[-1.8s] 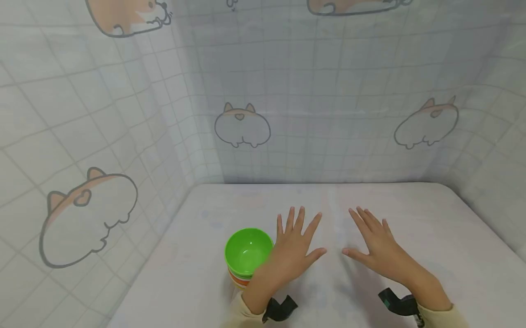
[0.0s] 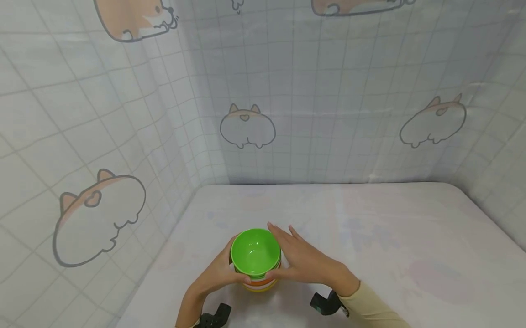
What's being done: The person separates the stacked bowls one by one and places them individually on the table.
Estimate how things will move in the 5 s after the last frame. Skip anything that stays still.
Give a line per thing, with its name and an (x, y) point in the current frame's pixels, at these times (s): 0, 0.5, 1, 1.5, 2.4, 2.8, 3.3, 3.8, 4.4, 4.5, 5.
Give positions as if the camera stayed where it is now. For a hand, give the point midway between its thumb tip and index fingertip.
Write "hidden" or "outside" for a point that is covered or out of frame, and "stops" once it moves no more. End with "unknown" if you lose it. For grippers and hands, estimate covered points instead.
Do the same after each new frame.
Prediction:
green plastic bowl: (256, 252) (256, 253) (254, 253) (252, 251) (266, 238) (286, 231) (317, 231) (330, 229) (330, 234) stops
right hand: (260, 251) (255, 254) (248, 258) (248, 255) (264, 240) (282, 236) (314, 235) (327, 234) (326, 239) stops

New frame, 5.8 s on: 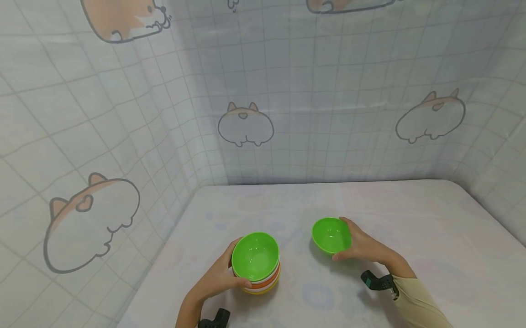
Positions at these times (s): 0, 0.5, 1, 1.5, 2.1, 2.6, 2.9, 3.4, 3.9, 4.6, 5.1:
green plastic bowl: (256, 257) (256, 257) (256, 257) (256, 257) (257, 255) (256, 253) (256, 253) (259, 243) (278, 235) (325, 229) (367, 220)
right hand: (331, 238) (331, 234) (302, 233) (265, 247) (251, 253) (250, 255) (251, 253) (255, 243) (275, 235) (323, 229) (367, 220)

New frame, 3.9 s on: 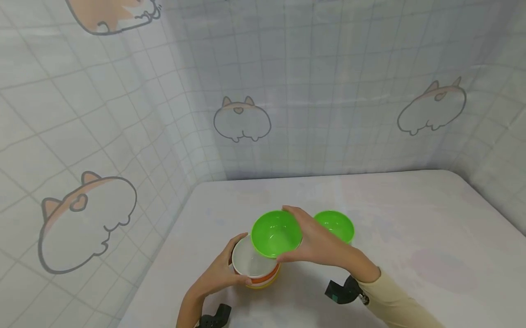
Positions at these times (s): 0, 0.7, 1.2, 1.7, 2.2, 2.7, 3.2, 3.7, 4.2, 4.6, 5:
green plastic bowl: (276, 234) (325, 228) (368, 217) (385, 224) (389, 229) (388, 232) (386, 232) (387, 232) (388, 232) stops
right hand: (273, 234) (322, 226) (368, 217) (386, 222) (391, 227) (391, 231) (389, 231) (389, 233) (389, 234) (391, 226) (370, 215)

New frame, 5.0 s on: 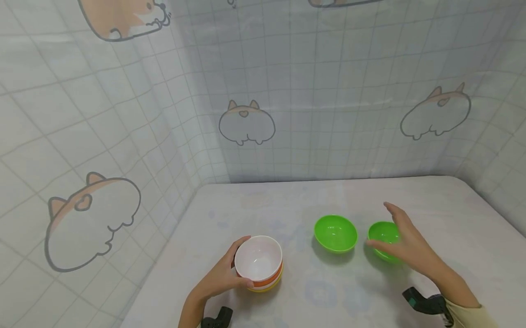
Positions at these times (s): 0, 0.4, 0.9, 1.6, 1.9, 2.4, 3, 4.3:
white plastic bowl: (258, 258) (258, 258) (258, 258) (258, 258) (258, 258) (255, 260) (254, 261) (292, 239)
right hand: (372, 222) (329, 224) (293, 242) (264, 261) (257, 263) (249, 267) (247, 265) (288, 244)

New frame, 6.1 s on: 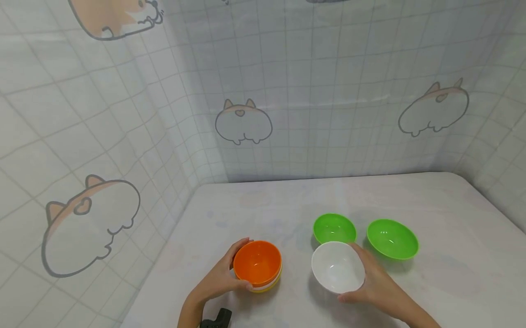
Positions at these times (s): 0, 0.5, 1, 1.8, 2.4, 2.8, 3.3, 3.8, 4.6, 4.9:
right hand: (337, 272) (339, 280) (336, 283) (338, 279) (342, 267) (311, 259) (278, 261) (261, 263) (251, 267) (249, 272)

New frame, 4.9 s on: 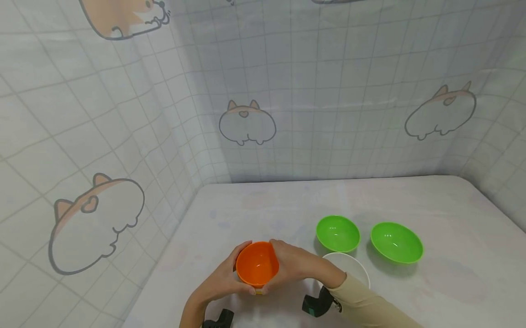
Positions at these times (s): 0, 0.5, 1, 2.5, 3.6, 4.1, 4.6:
orange plastic bowl: (258, 264) (258, 261) (264, 249) (362, 198) (368, 207) stops
right hand: (252, 273) (252, 268) (257, 257) (358, 203) (366, 216) (370, 214) (375, 205)

